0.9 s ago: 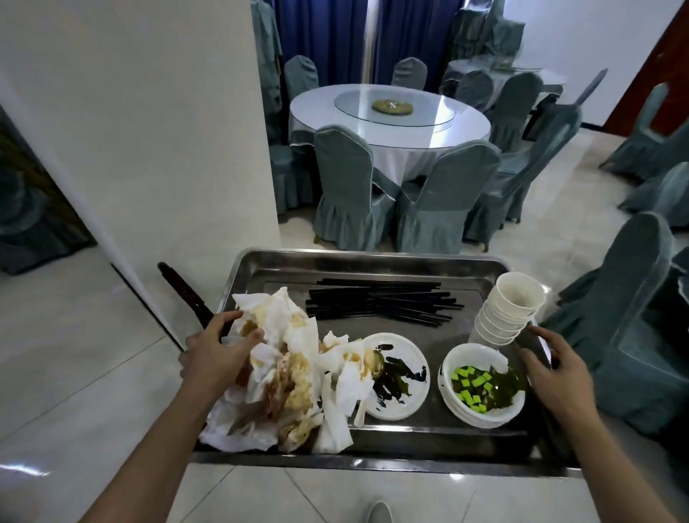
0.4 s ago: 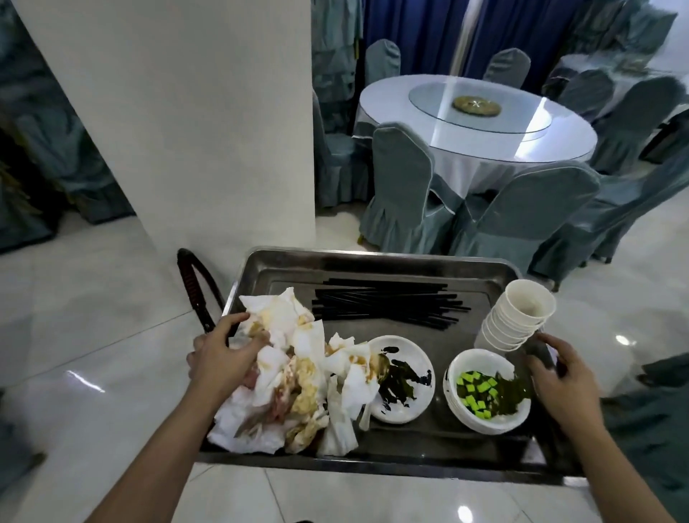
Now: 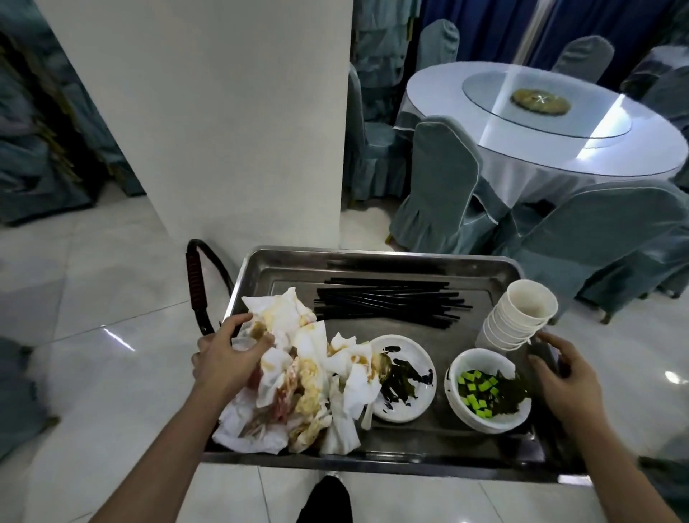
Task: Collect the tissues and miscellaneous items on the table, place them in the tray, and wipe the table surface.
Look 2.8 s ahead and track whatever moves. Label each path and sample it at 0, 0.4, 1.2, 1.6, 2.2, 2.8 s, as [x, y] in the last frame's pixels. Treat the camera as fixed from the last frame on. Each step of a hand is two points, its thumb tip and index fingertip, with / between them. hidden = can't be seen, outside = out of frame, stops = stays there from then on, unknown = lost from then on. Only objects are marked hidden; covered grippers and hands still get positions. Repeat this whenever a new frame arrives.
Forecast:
metal tray loaded with used tissues, dishes, cups and chopsticks: [385, 356] [367, 304] [334, 307] [334, 322] [326, 327] [324, 326]
left hand: [273, 331]/[254, 314] [273, 299]/[255, 292] [278, 316]/[263, 317] [283, 339]/[275, 331] [287, 338]/[273, 338] [287, 337]/[278, 334]
right hand: [527, 357]/[534, 331] [476, 300]/[478, 276] [403, 290]/[404, 277] [393, 305]/[394, 294] [376, 310]/[377, 300] [371, 310]/[372, 301]

